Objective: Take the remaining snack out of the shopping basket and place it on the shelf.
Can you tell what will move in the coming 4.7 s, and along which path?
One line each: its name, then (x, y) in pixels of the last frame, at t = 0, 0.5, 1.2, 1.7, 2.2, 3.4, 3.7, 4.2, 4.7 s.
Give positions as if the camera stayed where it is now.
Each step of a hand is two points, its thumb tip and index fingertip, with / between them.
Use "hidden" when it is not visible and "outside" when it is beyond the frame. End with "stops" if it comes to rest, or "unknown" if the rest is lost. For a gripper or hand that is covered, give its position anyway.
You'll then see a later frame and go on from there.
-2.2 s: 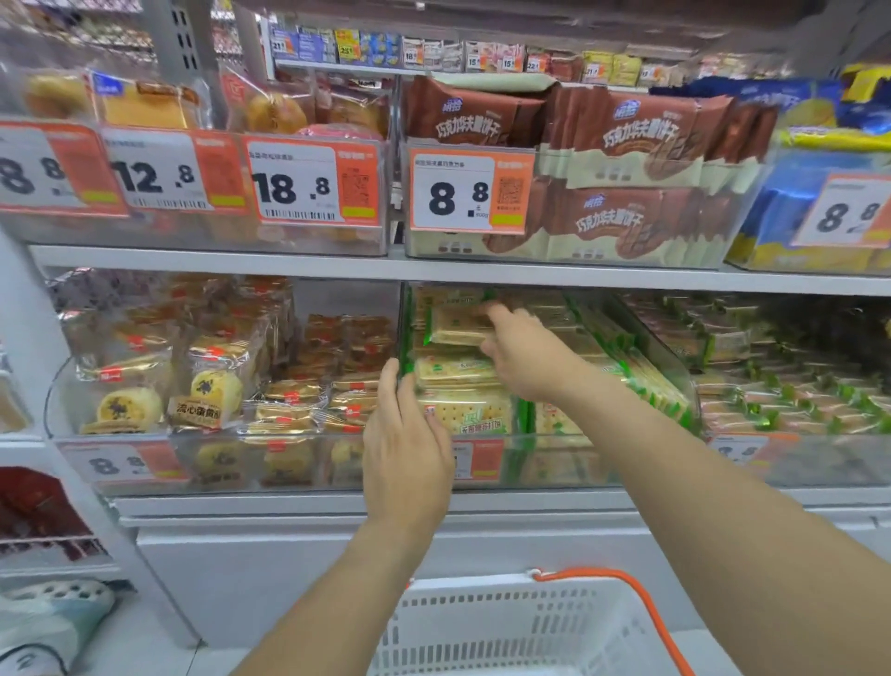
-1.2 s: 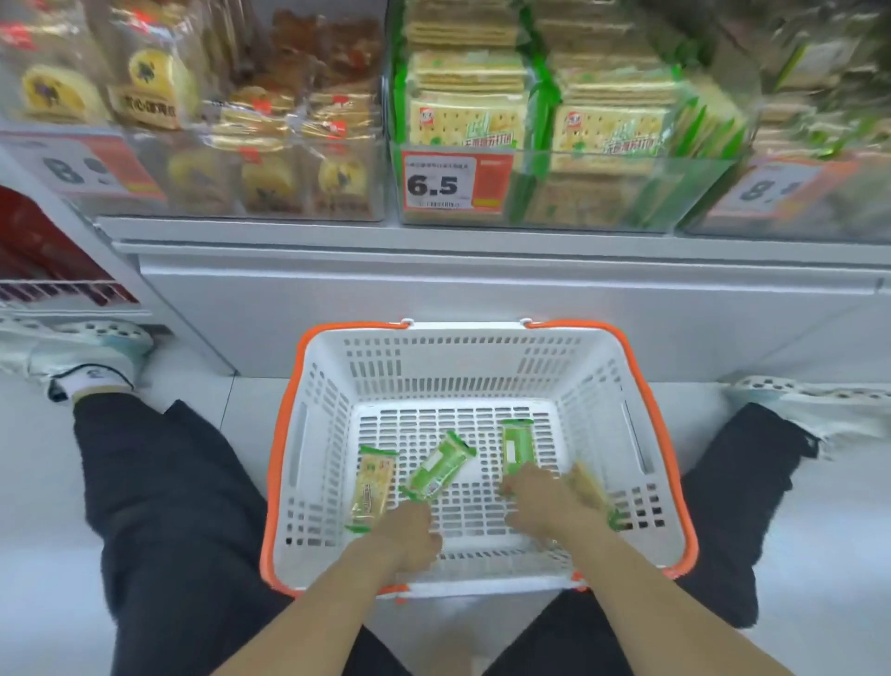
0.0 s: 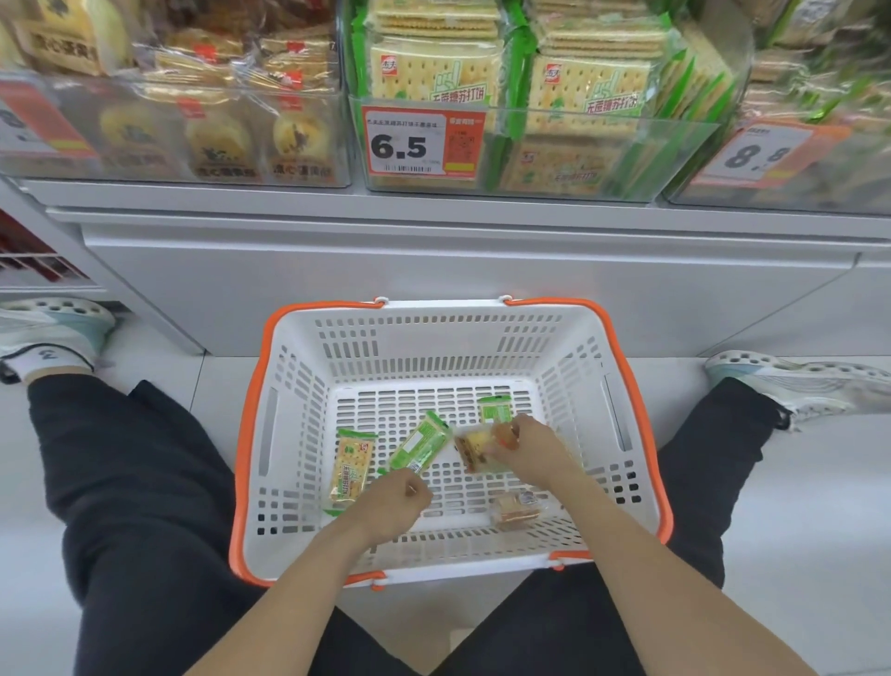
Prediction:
clear-wrapped egg yolk pastry: (483, 447) (414, 402) (293, 144) outside outside hidden hidden outside outside
green-edged soda cracker packet: (419, 445) (419, 445) (419, 445) (419, 445) (419, 445) (419, 445) (407, 462) (447, 415) (450, 441)
left hand: (434, 484)/(429, 485) (406, 414)/(400, 400) (178, 138)/(194, 130) (95, 63)/(75, 43) (108, 68)/(78, 43) (392, 489)/(381, 481) (391, 479)/(390, 491) (405, 441)/(422, 456) (404, 418)/(408, 415)
right hand: (489, 447)/(507, 445) (445, 417)/(447, 396) (296, 169)/(326, 121) outside outside (438, 465)/(414, 425) (448, 460)/(418, 429) (432, 438)/(420, 421) (478, 460)/(483, 416)

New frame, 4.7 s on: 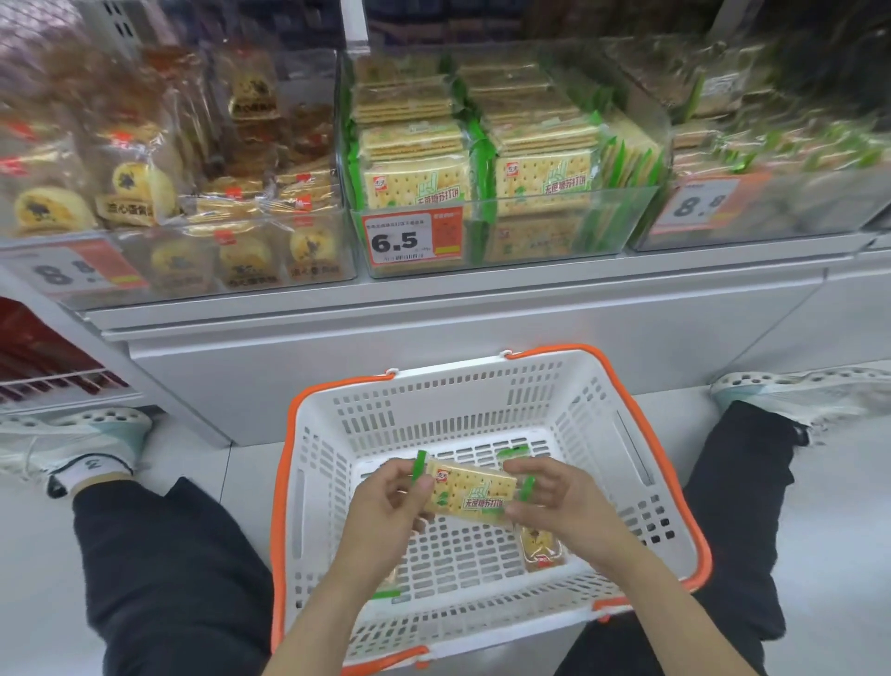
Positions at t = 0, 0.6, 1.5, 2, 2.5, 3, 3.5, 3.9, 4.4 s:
green-edged soda cracker packet: (472, 493) (574, 180) (403, 121) (414, 120) stops
clear-wrapped egg yolk pastry: (542, 546) (542, 546) (542, 546) (542, 546) (535, 537) (507, 559) (434, 494) (401, 464) (348, 383)
left hand: (427, 478)/(431, 475) (439, 216)/(429, 173) (371, 208)/(366, 157) (374, 303)/(385, 288) (450, 567)/(445, 582) (458, 555)/(456, 560) (431, 510)/(419, 475) (385, 477)/(387, 443) (340, 320)/(336, 325)
right hand: (502, 510)/(502, 467) (621, 211)/(637, 197) (395, 110)/(433, 110) (425, 225)/(422, 207) (529, 533)/(517, 504) (485, 543)/(511, 534) (456, 467)/(462, 481) (445, 415)/(444, 408) (336, 402)/(363, 347)

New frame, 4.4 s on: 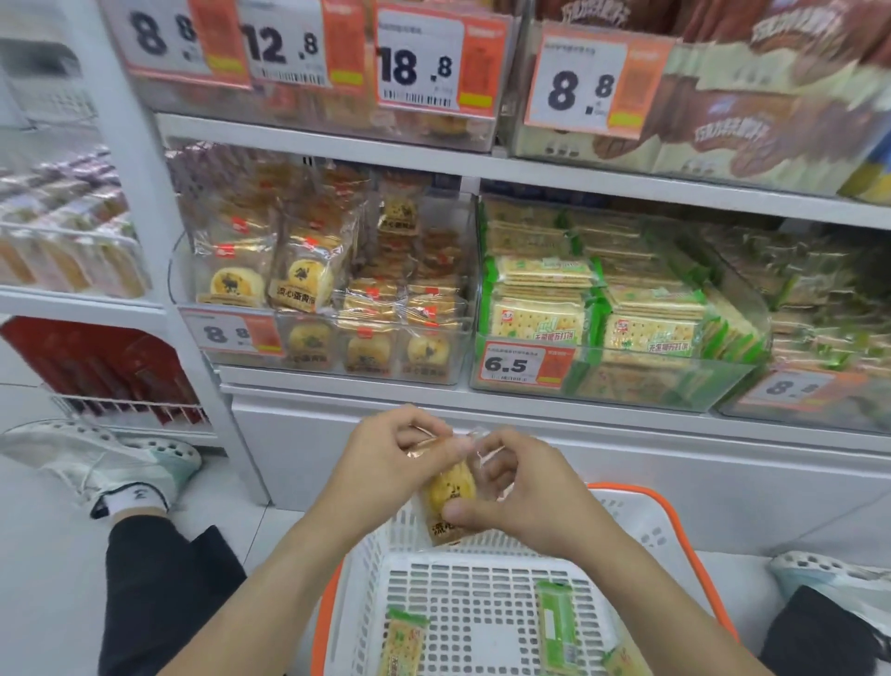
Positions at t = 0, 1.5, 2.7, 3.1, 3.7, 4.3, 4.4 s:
clear-wrapped egg yolk pastry: (451, 495) (393, 224) stops
green-edged soda cracker packet: (402, 645) (402, 645) (472, 585) (531, 527) (649, 390) (641, 240) (625, 233)
left hand: (471, 441)/(454, 437) (406, 451)/(417, 436) (513, 613)/(481, 610) (570, 557)/(507, 527) (596, 384)/(587, 390) (571, 325)/(544, 277) (568, 330)/(543, 278)
right hand: (442, 514)/(470, 462) (436, 391)/(423, 380) (513, 590)/(505, 578) (545, 576)/(549, 532) (662, 416)/(682, 363) (655, 266)/(647, 233) (646, 258)/(627, 220)

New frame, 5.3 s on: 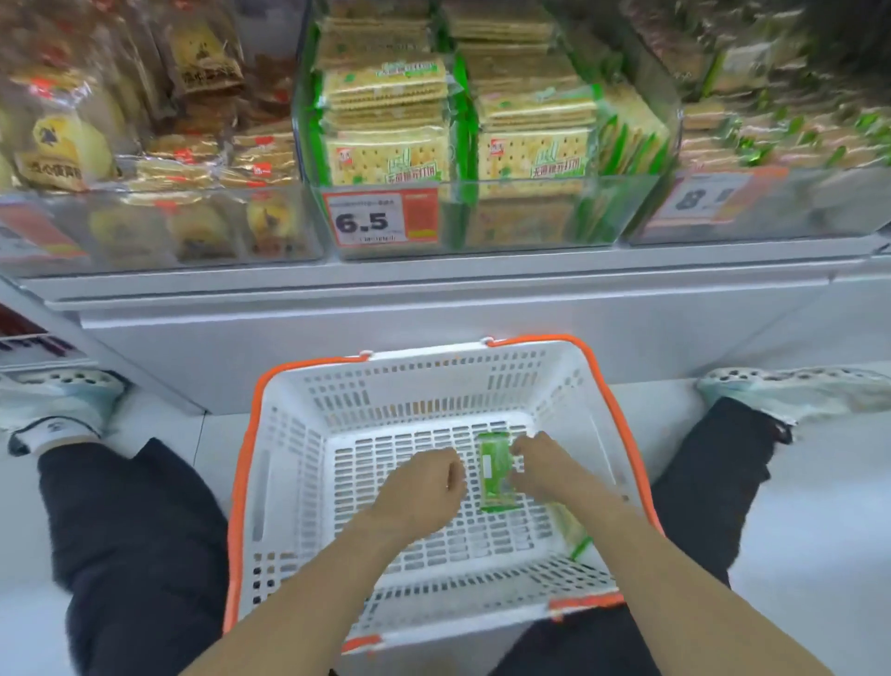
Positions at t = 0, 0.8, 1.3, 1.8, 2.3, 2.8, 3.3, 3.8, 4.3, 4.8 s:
green-edged soda cracker packet: (571, 528) (532, 491) (449, 467) (420, 425) (475, 463) (500, 320) (511, 47) (533, 98) stops
left hand: (458, 472)/(457, 483) (447, 548)/(447, 562) (446, 497)/(414, 455) (428, 466)/(390, 422) (447, 431)/(444, 416) (451, 301)/(462, 315) (422, 130)/(393, 82) (420, 126)/(393, 54) (440, 497)/(442, 507) (425, 528)/(427, 540)
right hand: (509, 469)/(513, 447) (544, 492)/(532, 462) (447, 468)/(457, 451) (472, 453)/(499, 409) (483, 447)/(456, 411) (496, 350)/(485, 302) (525, 61)/(506, 28) (543, 87)/(527, 60) (497, 476)/(488, 453) (462, 503)/(463, 478)

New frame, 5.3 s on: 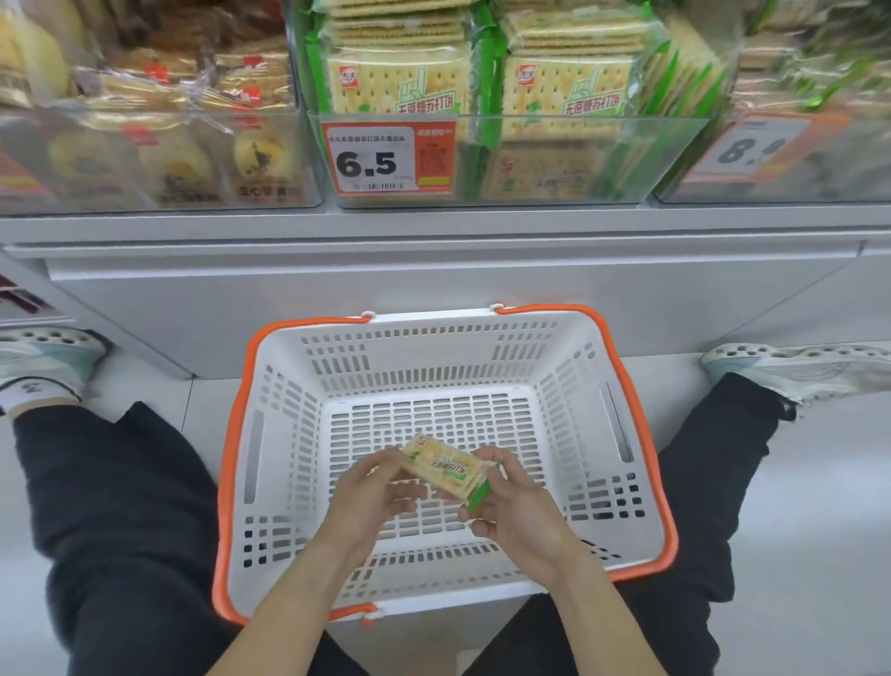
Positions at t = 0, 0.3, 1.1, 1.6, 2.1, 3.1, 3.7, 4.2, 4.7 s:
green-edged soda cracker packet: (445, 470) (437, 451) (580, 156) outside outside outside stops
left hand: (403, 456)/(412, 459) (395, 449)/(399, 434) (466, 188)/(474, 186) (441, 53)/(456, 42) outside outside (442, 33)/outside (245, 48)/outside (13, 30)/outside
right hand: (485, 466)/(469, 459) (484, 463)/(472, 445) (565, 206)/(562, 161) (549, 31)/outside outside outside (629, 53)/(671, 13) (483, 87)/(474, 26) (65, 47)/outside

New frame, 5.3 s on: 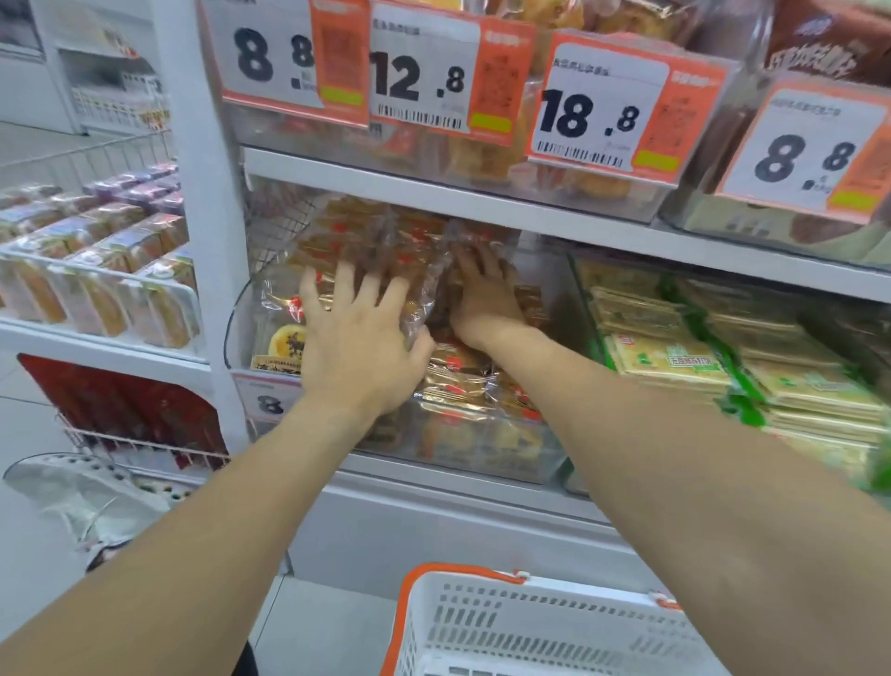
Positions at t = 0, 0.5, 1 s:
right hand: (452, 295)/(452, 242) (454, 255)/(447, 233) (377, 248)/(374, 259)

